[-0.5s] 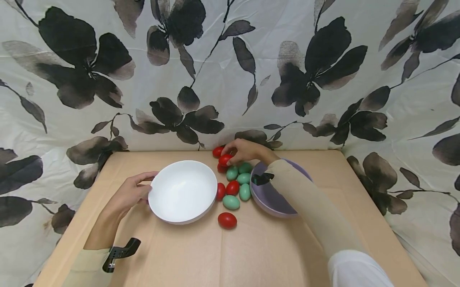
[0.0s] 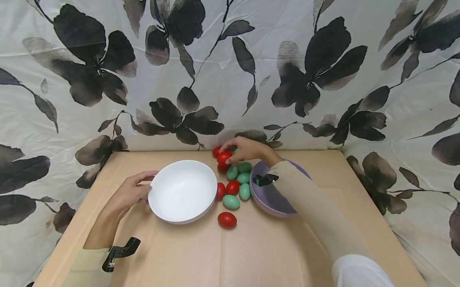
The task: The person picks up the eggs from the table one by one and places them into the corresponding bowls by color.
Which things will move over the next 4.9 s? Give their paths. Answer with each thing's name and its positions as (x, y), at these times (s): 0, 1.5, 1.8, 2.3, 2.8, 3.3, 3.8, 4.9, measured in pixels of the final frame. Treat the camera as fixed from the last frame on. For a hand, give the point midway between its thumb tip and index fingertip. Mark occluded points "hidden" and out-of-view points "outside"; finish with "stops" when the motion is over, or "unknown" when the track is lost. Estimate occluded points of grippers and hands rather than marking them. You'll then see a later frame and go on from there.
red egg: (225, 158) (210, 171) (208, 178) (203, 184) (198, 188) (194, 190) (192, 195) (197, 204)
right hand: (222, 158) (207, 173) (204, 180) (199, 187) (194, 190) (190, 193) (188, 198) (191, 189)

